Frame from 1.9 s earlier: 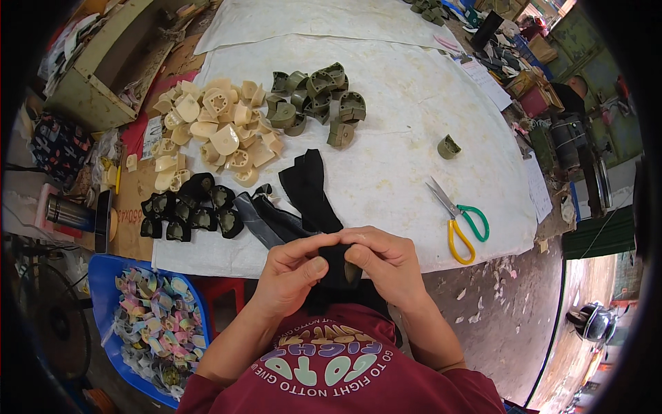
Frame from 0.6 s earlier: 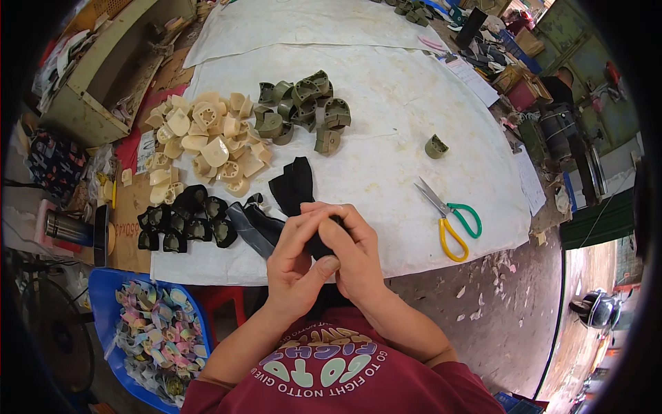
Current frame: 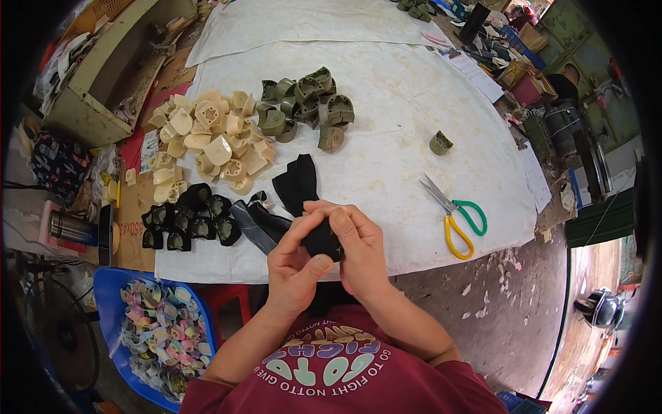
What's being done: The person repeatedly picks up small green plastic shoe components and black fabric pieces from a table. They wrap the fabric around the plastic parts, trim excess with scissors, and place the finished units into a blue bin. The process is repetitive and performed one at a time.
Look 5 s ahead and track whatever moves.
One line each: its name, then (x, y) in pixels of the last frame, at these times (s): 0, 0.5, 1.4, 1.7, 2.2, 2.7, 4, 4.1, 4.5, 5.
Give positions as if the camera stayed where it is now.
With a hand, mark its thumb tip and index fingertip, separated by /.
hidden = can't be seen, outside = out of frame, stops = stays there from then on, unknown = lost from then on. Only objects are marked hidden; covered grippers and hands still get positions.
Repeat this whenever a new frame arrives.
heel block wrapped in black fabric: (323, 239) (327, 241) (320, 244) (331, 231) (327, 248) (317, 241) (148, 236) stops
stack of black fabric strips: (303, 181) (303, 181) (303, 181) (303, 181) (303, 181) (303, 181) (303, 181) (303, 181) (310, 202) (325, 208)
left hand: (329, 264)/(313, 211) (299, 261)/(304, 219) (315, 247)/(317, 213) (324, 259)/(312, 217) (296, 248)/(305, 198) (296, 251)/(289, 192) (140, 230)/(121, 215) (142, 232)/(121, 219) (319, 253)/(321, 237) (321, 212)/(330, 209)
right hand: (331, 224)/(318, 208) (324, 250)/(314, 222) (322, 258)/(319, 218) (339, 222)/(331, 200) (305, 280)/(298, 222) (324, 235)/(308, 217) (320, 231)/(320, 208) (318, 229)/(318, 206) (343, 221)/(340, 212) (343, 240)/(346, 229)

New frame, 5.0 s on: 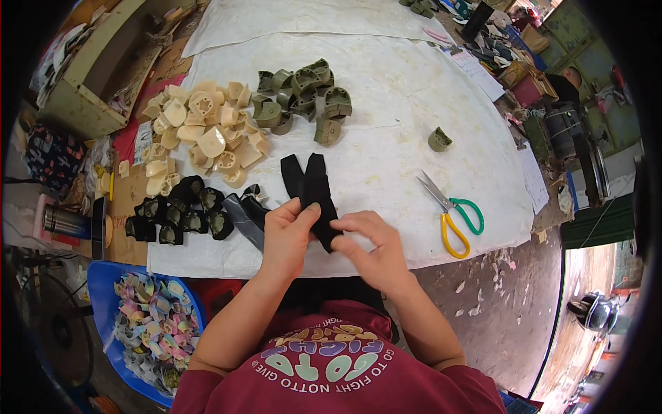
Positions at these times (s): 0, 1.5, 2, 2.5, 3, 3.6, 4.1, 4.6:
green plastic heel block: (440, 140) (440, 140) (440, 140) (440, 140) (440, 140) (442, 145) (402, 117) (326, 222)
black fabric strip: hidden (348, 213) (369, 209) (416, 215) (378, 200) (397, 237) (407, 236) (377, 241)
stack of black fabric strips: (320, 202) (342, 244) (322, 220) (310, 202) (299, 186) stops
left hand: (316, 205)/(325, 203) (338, 212)/(345, 219) (333, 192)/(335, 183) (302, 188)/(294, 174) (372, 220)/(377, 201) (444, 156)/(440, 131) (398, 114)/(403, 102) (311, 223)/(322, 186)
right hand: (337, 236)/(341, 224) (354, 222)/(354, 224) (389, 227)/(390, 228) (455, 228)/(437, 201) (375, 216)/(384, 203) (411, 224)/(407, 224) (426, 220)/(423, 215) (380, 235)/(373, 205)

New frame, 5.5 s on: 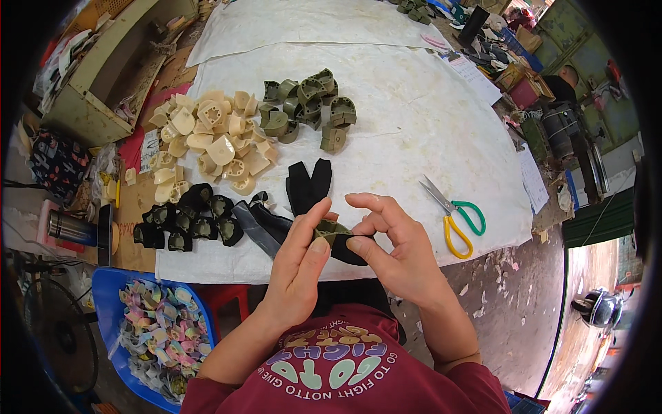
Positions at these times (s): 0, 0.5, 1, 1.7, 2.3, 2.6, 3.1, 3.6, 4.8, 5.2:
green plastic heel block: (329, 234) (324, 231) (349, 249) (349, 237) (353, 235) (344, 245) (354, 263) (339, 255) (349, 256) (347, 258)
black fabric strip: (350, 248) (352, 228) (388, 217) (395, 236) (387, 240) (362, 251) (375, 263) (346, 249) (350, 253) (346, 259)
left hand: (323, 244)/(327, 204) (332, 247)/(301, 188) (359, 269)/(319, 196) (353, 258)/(333, 213) (352, 260)/(336, 216) (355, 270)/(347, 239) (359, 286)/(358, 244) (345, 272)/(349, 230) (335, 269)/(338, 231) (329, 256)/(336, 226)
right hand: (355, 242)/(353, 199) (346, 279)/(349, 248) (382, 243)/(370, 231) (364, 242)/(370, 226) (364, 245)/(369, 230) (360, 246)/(364, 230) (370, 251)/(366, 243) (347, 269)/(352, 260) (348, 266)/(351, 239) (348, 260)/(342, 228)

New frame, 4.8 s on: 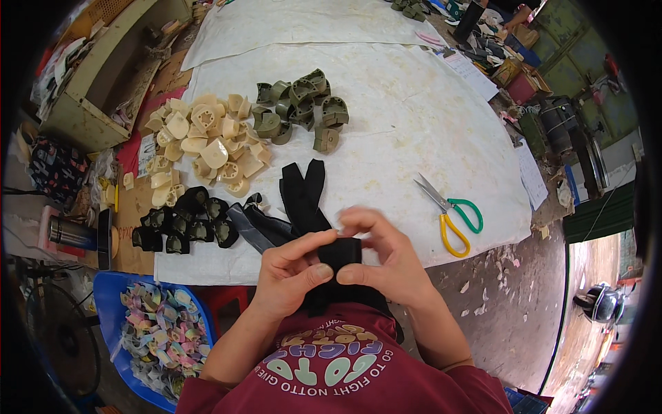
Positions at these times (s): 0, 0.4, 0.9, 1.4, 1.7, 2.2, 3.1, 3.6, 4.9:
green plastic heel block: (339, 257) (337, 259) (337, 216) (330, 229) (337, 235) (337, 250) (328, 238) (336, 275) (319, 250)
black fabric strip: (341, 254) (336, 259) (335, 229) (323, 234) (334, 235) (338, 250) (325, 251) (330, 277) (320, 266)
left hand: (327, 270)/(329, 232) (320, 257)/(327, 227) (329, 236)/(313, 196) (343, 249)/(334, 202) (337, 260)/(334, 209) (346, 276)/(319, 202) (311, 267)/(302, 198) (304, 276)/(326, 212) (306, 241)/(294, 189)
right hand: (340, 266)/(343, 240) (340, 260)/(333, 229) (343, 227)/(339, 197) (344, 218)/(327, 203) (330, 238)/(325, 211) (340, 222)/(326, 219) (338, 249)/(325, 209) (338, 241)/(322, 242) (306, 267)/(299, 218)

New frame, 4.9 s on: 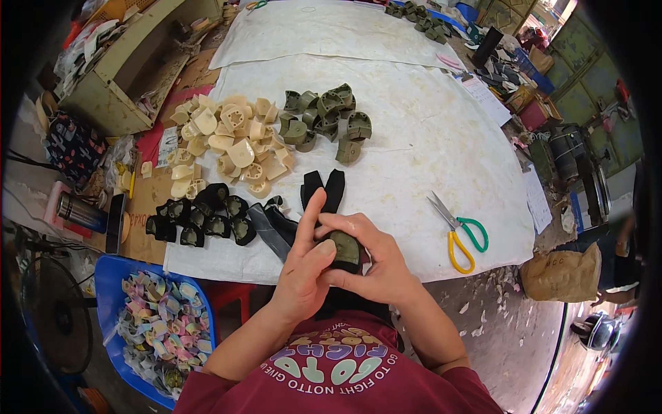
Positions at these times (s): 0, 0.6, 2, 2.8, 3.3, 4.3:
green plastic heel block: (343, 252) (333, 247) (190, 208) stops
black fabric strip: (345, 265) (334, 259) (189, 213) stops
stack of black fabric strips: (312, 188) (312, 188) (312, 188) (319, 220) (331, 217) (343, 232)
left hand: (329, 244)/(319, 196) (320, 229)/(327, 199) (212, 217)/(184, 190) (268, 229)/(261, 202) (325, 204)/(328, 199) (342, 216)/(345, 210)
right hand: (324, 269)/(324, 222) (339, 235)/(324, 219) (317, 203)/(324, 174) (320, 201)/(314, 189) (351, 197)/(355, 193) (354, 208)/(348, 212)

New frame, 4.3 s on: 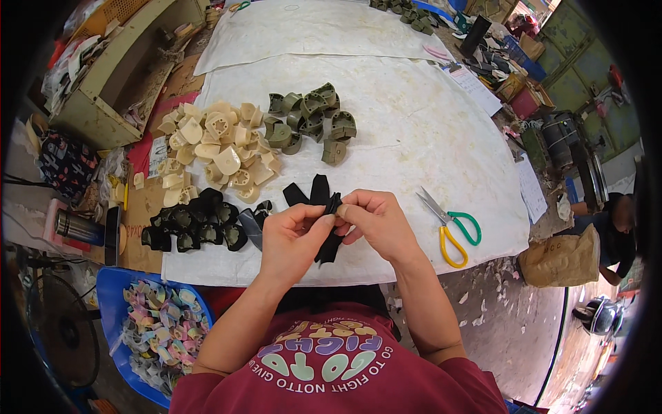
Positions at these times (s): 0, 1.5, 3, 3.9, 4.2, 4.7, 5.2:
stack of black fabric strips: (330, 233) (282, 218) stops
green plastic heel block: (343, 124) (376, 194) (326, 242) (337, 253) (350, 264) (340, 245) (346, 247)
black fabric strip: (334, 207) (423, 237) (354, 249) (383, 228) (379, 226) (380, 235) (383, 235)
left hand: (328, 218)/(331, 212) (374, 205)/(377, 180) (328, 260)/(325, 201) (346, 274)/(325, 209) (355, 285)/(339, 218) (349, 270)/(337, 227) (351, 273)/(333, 214)
right hand: (339, 209)/(334, 213) (427, 228)/(432, 210) (350, 248)/(348, 210) (371, 253)/(357, 231) (373, 247)/(360, 239) (358, 247)/(363, 232) (367, 246)/(365, 233)

